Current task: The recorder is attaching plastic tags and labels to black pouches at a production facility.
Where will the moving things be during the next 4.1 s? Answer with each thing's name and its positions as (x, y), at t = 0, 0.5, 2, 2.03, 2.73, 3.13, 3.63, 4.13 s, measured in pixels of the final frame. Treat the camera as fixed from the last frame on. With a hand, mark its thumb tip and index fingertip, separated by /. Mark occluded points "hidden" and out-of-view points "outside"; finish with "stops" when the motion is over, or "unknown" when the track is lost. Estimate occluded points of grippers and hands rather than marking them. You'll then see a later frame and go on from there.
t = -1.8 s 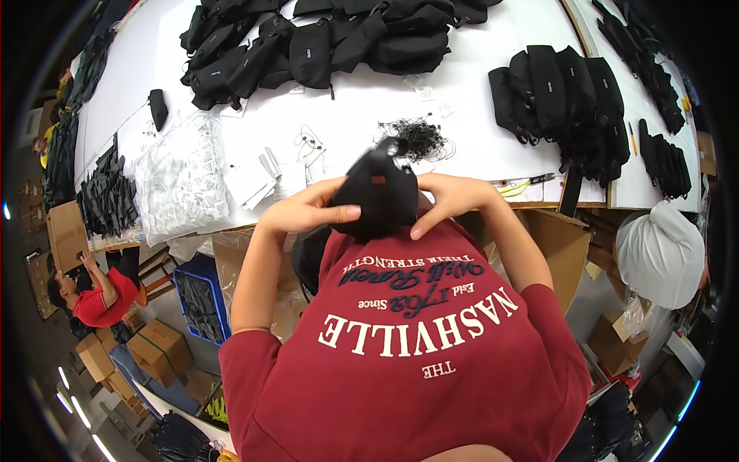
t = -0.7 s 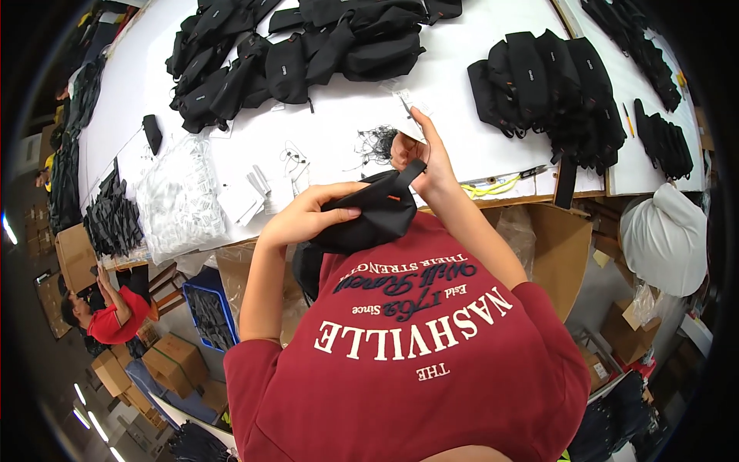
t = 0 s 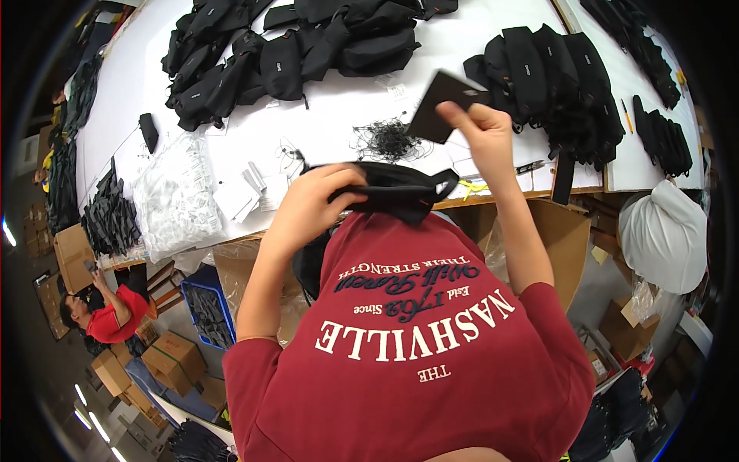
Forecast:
black zip pouch: (387, 193) (424, 179) (378, 122) (377, 123) (350, 112) (387, 164) (389, 179) (364, 153)
left hand: (358, 198)/(358, 187) (406, 118)/(403, 121) (349, 116)/(369, 106) (350, 117)/(371, 107) (315, 99)/(340, 89) (369, 143)/(390, 132) (372, 114)/(392, 112) (332, 66)/(353, 77)
right hand: (440, 111)/(444, 129) (448, 213)/(454, 205) (425, 155)/(428, 150) (423, 154)/(425, 149) (460, 127)/(451, 134) (415, 86)/(415, 73) (406, 122)/(412, 109) (391, 165)/(393, 160)

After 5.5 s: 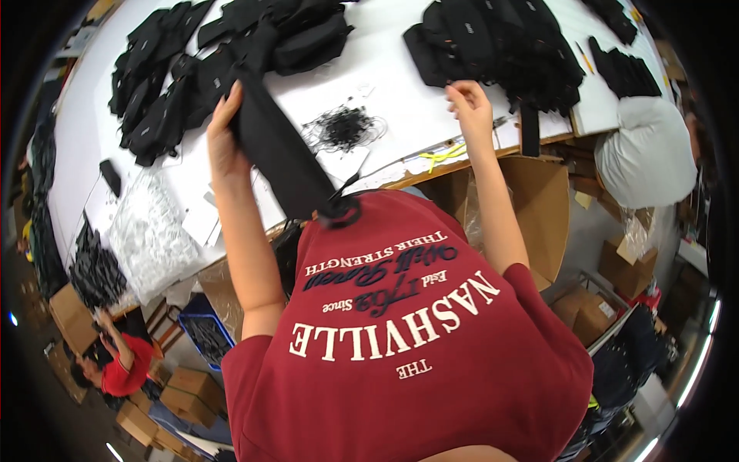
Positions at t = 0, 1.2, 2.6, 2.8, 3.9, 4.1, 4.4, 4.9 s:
black zip pouch: (281, 148) (335, 179) (277, 143) (274, 145) (308, 138) (322, 137) (341, 142) (372, 153)
thread snips with yellow cord: (500, 121) (406, 144) (418, 127) (417, 140) (428, 91) (439, 129) (486, 142) (480, 141)
left hand: (227, 93)/(242, 79) (344, 163)/(348, 148) (185, 114)/(207, 96) (191, 117)/(214, 100) (235, 113)/(251, 104) (255, 121)/(264, 115) (285, 122)/(290, 118) (304, 138)/(333, 139)
right hand: (449, 97)/(452, 99) (400, 157)/(395, 128) (384, 174)/(381, 123) (370, 179)/(376, 140) (420, 100)/(422, 103) (439, 133)/(445, 131) (476, 146)/(488, 146) (418, 158)/(399, 120)

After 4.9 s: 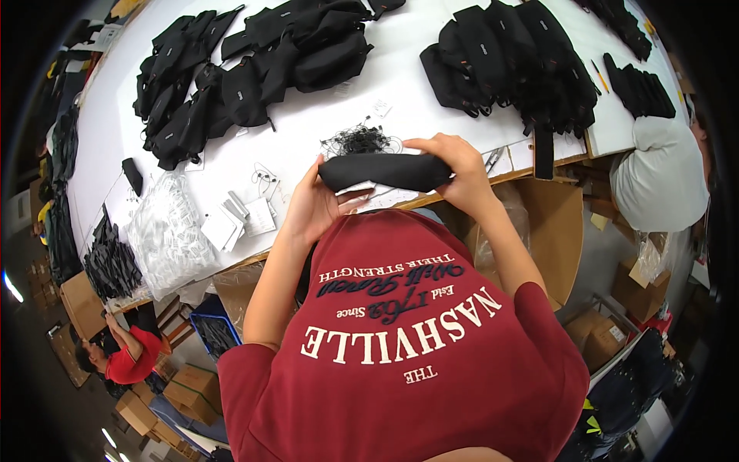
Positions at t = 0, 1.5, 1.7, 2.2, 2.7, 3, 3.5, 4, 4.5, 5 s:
black zip pouch: (385, 172) (484, 49) stops
black hang tag card: hidden hidden (222, 222) (223, 221) (216, 220) (220, 217) (260, 188) (311, 187) (331, 178) (334, 126)
black tag string fastener: hidden hidden hidden (412, 134) (407, 134) (399, 138) (305, 177) (310, 153) (327, 145) (346, 99)
left hand: (320, 156)/(348, 158) (260, 215)/(233, 212) (241, 211)/(215, 216) (233, 215)/(223, 215) (214, 224)/(211, 222) (223, 220)/(217, 216) (248, 183)/(238, 168) (312, 178)/(304, 154) (319, 151)/(323, 146) (288, 39)/(279, 35)
right hand: (428, 179)/(410, 142) (439, 129)/(439, 123) (404, 162)/(403, 155) (406, 140)/(407, 135) (405, 117)/(405, 117) (406, 132)/(404, 131) (317, 175)/(320, 170) (319, 161)/(321, 156) (332, 146)/(337, 152) (354, 101)/(353, 112)

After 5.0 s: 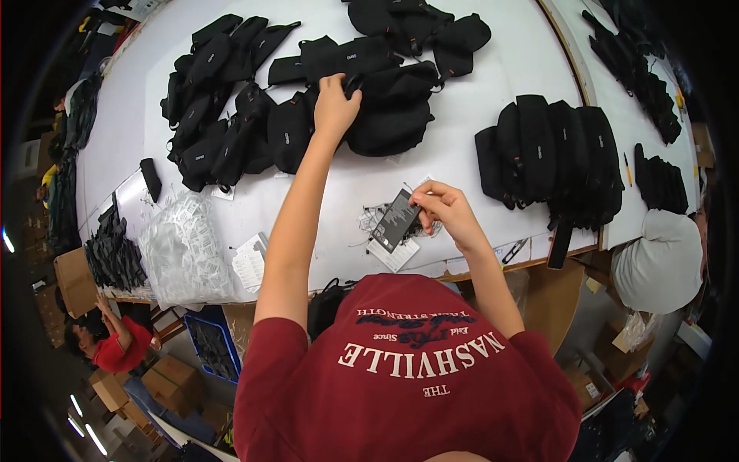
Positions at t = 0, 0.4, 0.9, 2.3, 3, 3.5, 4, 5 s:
black zip pouch: (335, 110) (343, 157) (358, 261) (391, 316) (385, 309) (374, 291) (379, 307) (373, 312)
black hang tag card: (396, 219) (396, 234) (402, 299) (409, 313) (442, 362) (425, 377) (458, 343) hidden
black tag string fastener: (411, 191) (405, 197) (380, 265) (410, 306) (433, 332) (444, 357) (481, 344) hidden
left hand: (354, 87)/(344, 79) (333, 143)/(338, 135) (357, 264)/(354, 260) (400, 309)/(397, 306) (392, 302)/(411, 291) (360, 297)/(356, 283) (361, 313)/(358, 298) (353, 336)/(356, 327)
right hand: (419, 196)/(414, 205) (414, 207)/(408, 209) (393, 273)/(392, 266) (421, 309)/(426, 295) (448, 325)/(449, 310) (465, 349)/(457, 333) (501, 337)/(505, 317) (406, 304)/(388, 294)

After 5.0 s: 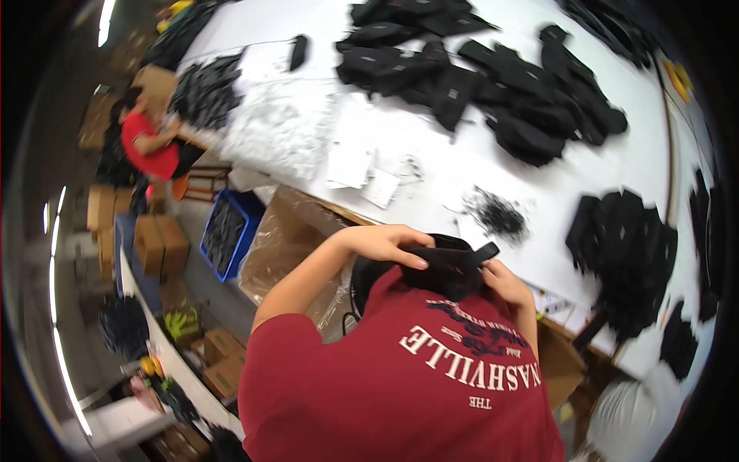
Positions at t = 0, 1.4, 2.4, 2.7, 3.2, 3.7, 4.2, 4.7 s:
black zip pouch: (441, 266) (464, 227) (501, 208) (489, 195) (478, 210) (469, 251) (487, 258) (496, 245)
small white desiccant packet: hidden hidden (448, 108) (501, 198) hidden hidden hidden hidden
left hand: (425, 267)/(427, 264) (449, 227)/(452, 216) (440, 116)/(439, 112) (478, 170)/(481, 138) (481, 150)/(492, 149) (522, 199)/(527, 207) (550, 213)/(552, 220) (541, 182)/(544, 195)
right hand: (474, 275)/(461, 261) (493, 206)/(501, 216) (515, 239)/(523, 234) (507, 234)/(515, 227) (523, 251)/(528, 253) (545, 225)/(555, 220) (562, 235)/(571, 231) (536, 252)/(543, 250)

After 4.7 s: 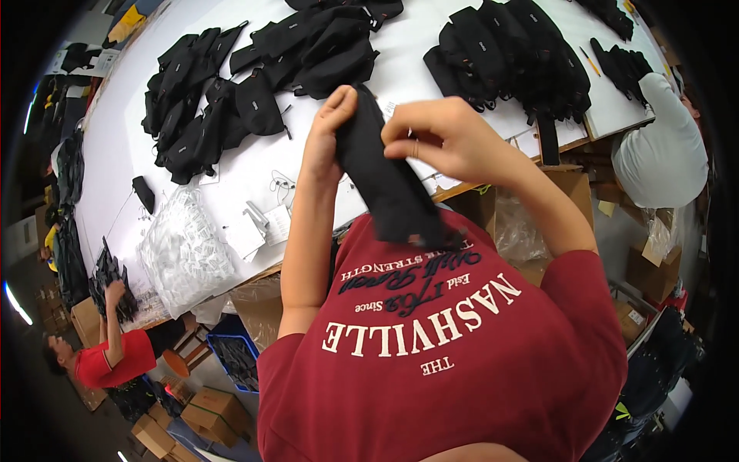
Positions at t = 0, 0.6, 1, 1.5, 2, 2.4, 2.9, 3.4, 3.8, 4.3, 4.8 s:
black zip pouch: (387, 173) (337, 158) (333, 159) (364, 156) (378, 175) (524, 74) (525, 48) hidden hidden hidden hidden
left hand: (349, 93)/(367, 97) (295, 83)/(320, 84) (295, 86)/(317, 83) (303, 155)/(294, 115) (344, 186)/(319, 155) (320, 151)/(327, 139) (236, 197)/(245, 192) (184, 266)/(181, 263) (196, 233)/(178, 227) (182, 251)/(185, 257) (166, 271)/(174, 270)
right hand: (397, 148)/(402, 140) (380, 214)/(386, 204) (374, 205)/(380, 197) (420, 135)/(406, 137) (421, 153)/(411, 129) (565, 88)/(569, 80) (572, 62)/(578, 52) (575, 112)/(577, 102) (508, 142)/(502, 131) (436, 148)/(429, 137) (423, 157)/(417, 147)

